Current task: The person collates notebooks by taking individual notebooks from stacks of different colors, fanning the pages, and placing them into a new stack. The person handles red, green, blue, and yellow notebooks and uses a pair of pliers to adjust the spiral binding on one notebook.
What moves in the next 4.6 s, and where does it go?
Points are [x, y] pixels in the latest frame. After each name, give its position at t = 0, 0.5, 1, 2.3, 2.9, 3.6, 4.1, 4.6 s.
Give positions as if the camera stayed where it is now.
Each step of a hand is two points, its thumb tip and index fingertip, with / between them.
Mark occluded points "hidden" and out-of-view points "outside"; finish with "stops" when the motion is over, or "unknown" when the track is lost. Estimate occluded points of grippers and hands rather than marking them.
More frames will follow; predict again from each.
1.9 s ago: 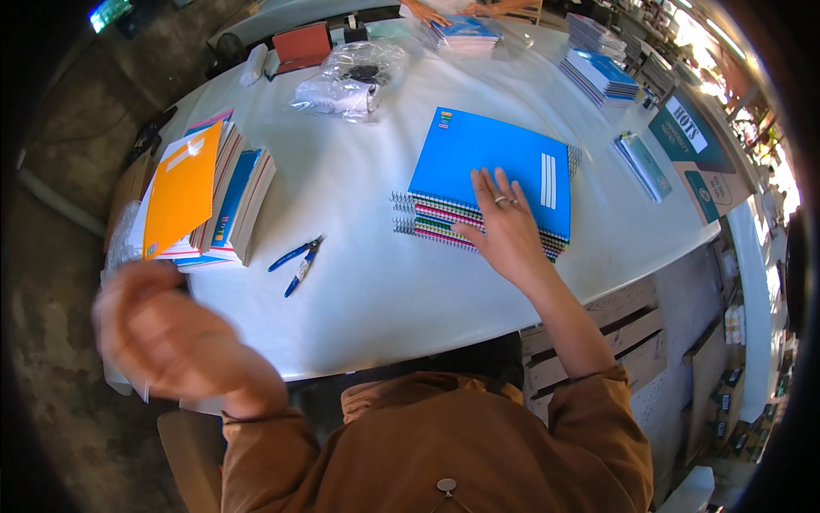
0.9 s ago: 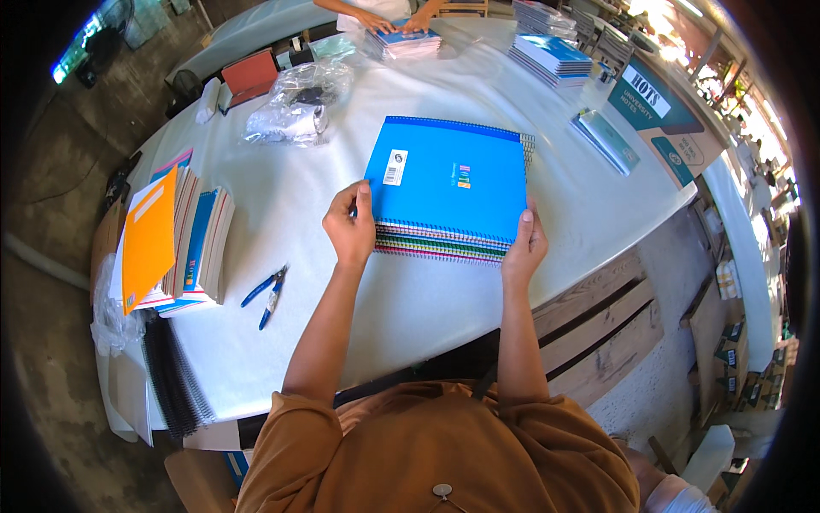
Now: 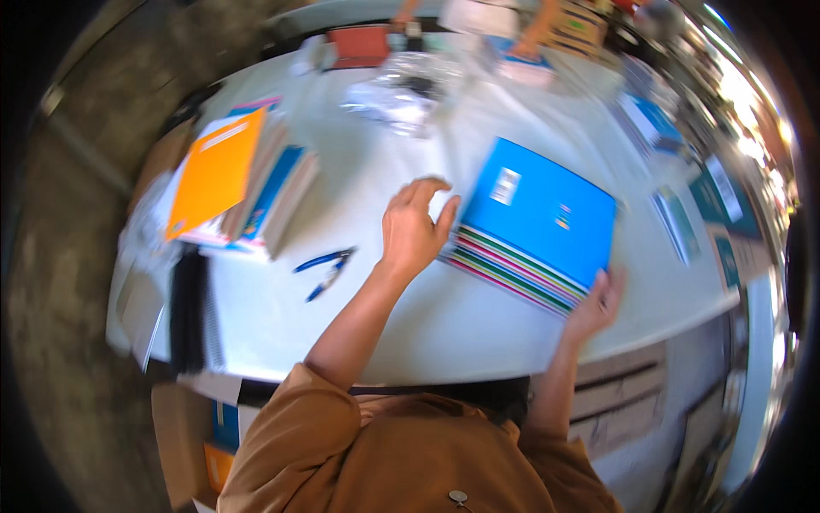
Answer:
stack of unbound notebooks: [220, 176] [217, 176] [214, 180] [210, 183] [186, 185] [334, 322] [322, 288] [331, 277]
light blue spiral notebook: hidden hidden hidden hidden hidden [332, 315] [318, 284] [326, 272]
left hand: [439, 198]/[430, 192] [202, 246]/[198, 210] [216, 246]/[212, 204] [201, 242]/[183, 208] [161, 240]/[154, 218] [270, 332]/[283, 317] [277, 310]/[284, 304] [304, 311]/[307, 305]
right hand: [601, 274]/[616, 269] [533, 303]/[562, 277] [351, 312]/[338, 287] [258, 176]/[259, 179] [187, 189]/[196, 180] [386, 285]/[380, 286] [389, 303]/[414, 246] [388, 346]/[400, 262]

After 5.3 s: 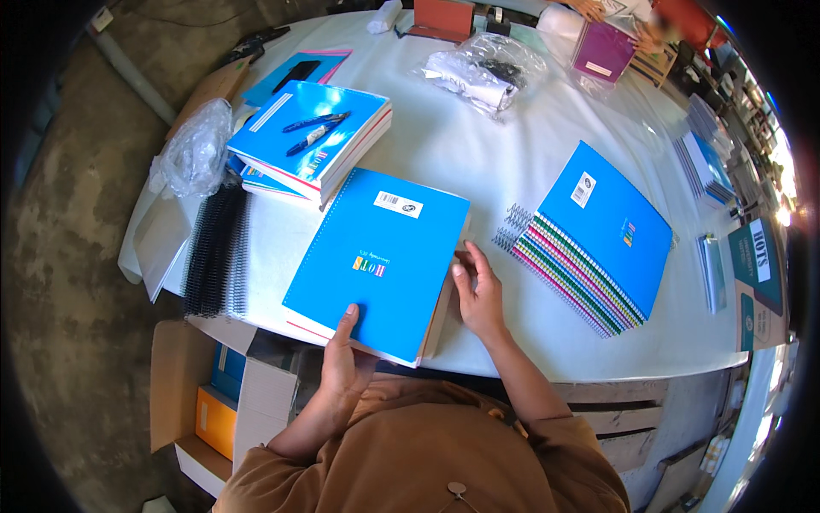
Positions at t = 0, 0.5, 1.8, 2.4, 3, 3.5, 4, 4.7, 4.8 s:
stack of unbound notebooks: [381, 263] [398, 250] [396, 216] stops
light blue spiral notebook: [378, 260] [399, 245] [387, 203] [398, 203] [396, 197] [462, 316] [452, 310] [448, 342] [447, 336]
left hand: [352, 307]/[359, 298] [382, 295]/[384, 290] [367, 206]/[372, 212] [369, 207]/[380, 206] [422, 263]/[410, 238] [377, 322]/[355, 275] [371, 329]/[345, 284] [384, 327]/[377, 314] [377, 327]/[375, 314]
right hand: [455, 271]/[477, 242] [451, 319]/[480, 281] [434, 287]/[457, 243] [446, 141]/[463, 140] [462, 151]/[459, 143] [538, 343]/[540, 324] [514, 346]/[521, 326] [516, 345]/[504, 331] [525, 346]/[513, 328]

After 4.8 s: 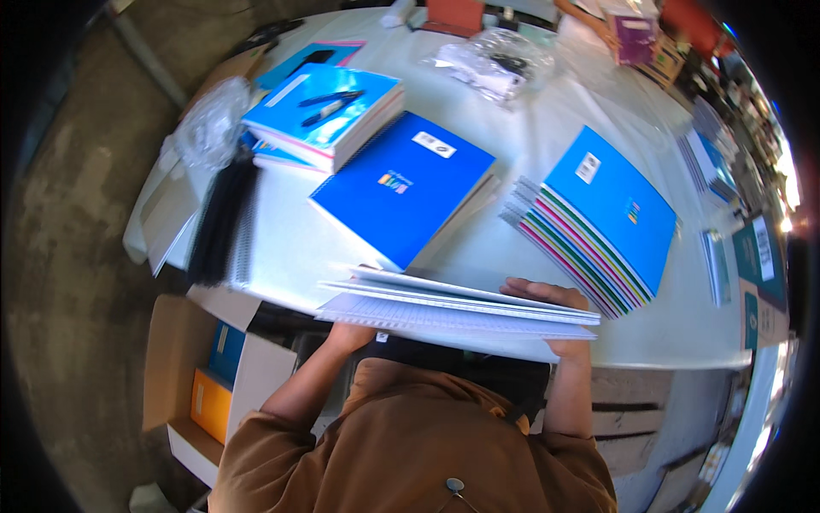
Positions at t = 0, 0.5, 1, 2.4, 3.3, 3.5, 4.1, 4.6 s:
light blue spiral notebook: [457, 308] [468, 282] [469, 268] [472, 266] [471, 271] [463, 279] [462, 285] [458, 311]
black spiral binding coil: hidden hidden [248, 228] [354, 211] [352, 201] [354, 210] [370, 211] [320, 219]
left hand: [385, 301]/[384, 288] [249, 245]/[237, 248] [239, 240]/[231, 244] [341, 213]/[341, 226] [373, 214]/[375, 188] [360, 230]/[373, 195] [369, 231]/[368, 204] [393, 311]/[383, 227]
right hand: [538, 314]/[525, 296] [535, 299]/[539, 280] [541, 299]/[544, 279] [547, 292]/[552, 269] [539, 305]/[541, 286] [527, 312]/[527, 292] [522, 328]/[523, 305] [510, 346]/[510, 326]

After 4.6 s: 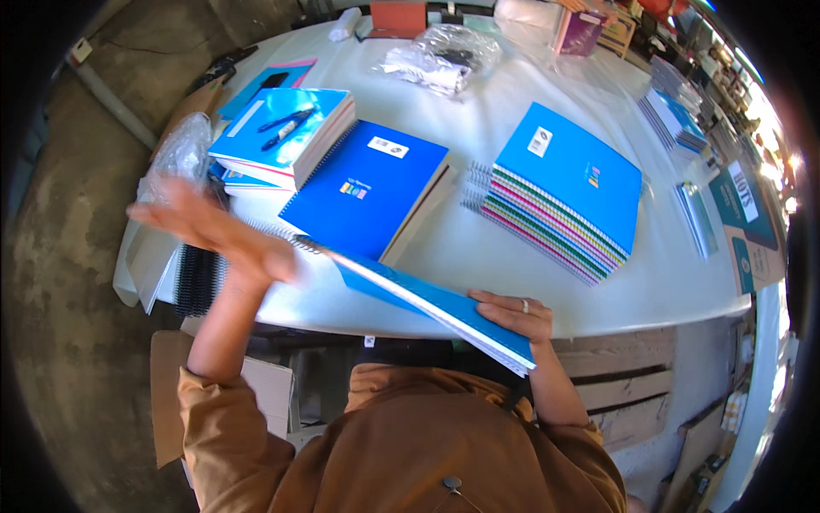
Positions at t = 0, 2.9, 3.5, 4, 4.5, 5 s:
light blue spiral notebook: [423, 301] [488, 256] [493, 261] [480, 275] [486, 303] [502, 292]
black spiral binding coil: [284, 237] [389, 158] [404, 146] [396, 187] [456, 262] [443, 218]
left hand: [367, 314]/[342, 235] outside [479, 180]/[463, 143] [446, 294]/[435, 217] [479, 332]/[478, 246] [502, 320]/[495, 266]
right hand: [481, 327]/[476, 307] [537, 296]/[541, 279] [539, 293]/[542, 270] [517, 318]/[523, 292] [515, 329]/[522, 303] [522, 321]/[527, 295]

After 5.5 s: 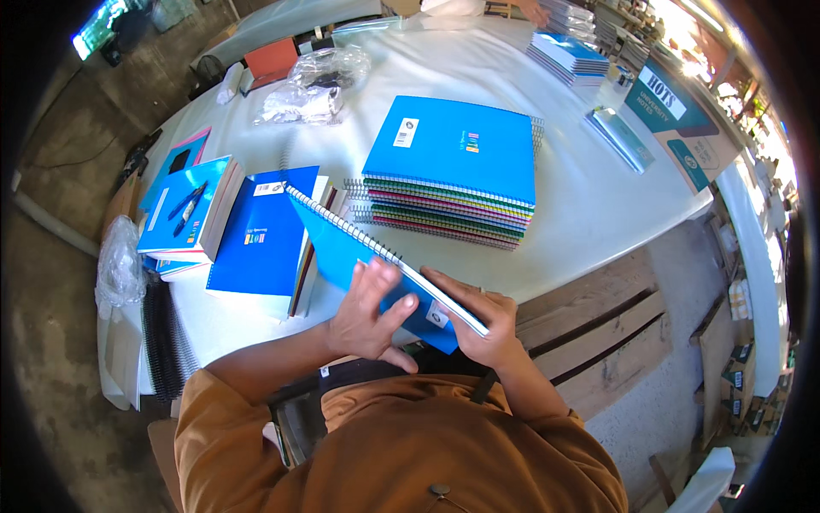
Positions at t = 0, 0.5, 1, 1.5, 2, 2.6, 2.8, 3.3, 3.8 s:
light blue spiral notebook: [375, 267] [382, 297] [372, 259] [344, 251] [311, 269] [422, 94] [461, 113] [459, 143] [462, 147]
black spiral binding coil: [336, 221] [367, 276] [355, 245] [342, 247] [314, 259] [439, 173] [466, 157] [452, 185] [455, 187]
left hand: [404, 329]/[371, 253] [407, 306]/[357, 187] [430, 384]/[428, 292] [453, 377]/[442, 285] [439, 310]/[444, 289] [385, 97]/[376, 90] [455, 159]/[461, 135] [386, 143]/[378, 150] [297, 233]/[299, 204]
right hand: [439, 310]/[428, 276] [433, 315]/[421, 284] [435, 317]/[424, 269] [414, 311]/[411, 274] [413, 313]/[409, 295] [568, 140]/[579, 126] [576, 172]/[557, 157] [533, 184]/[533, 187] [565, 236]/[580, 225]

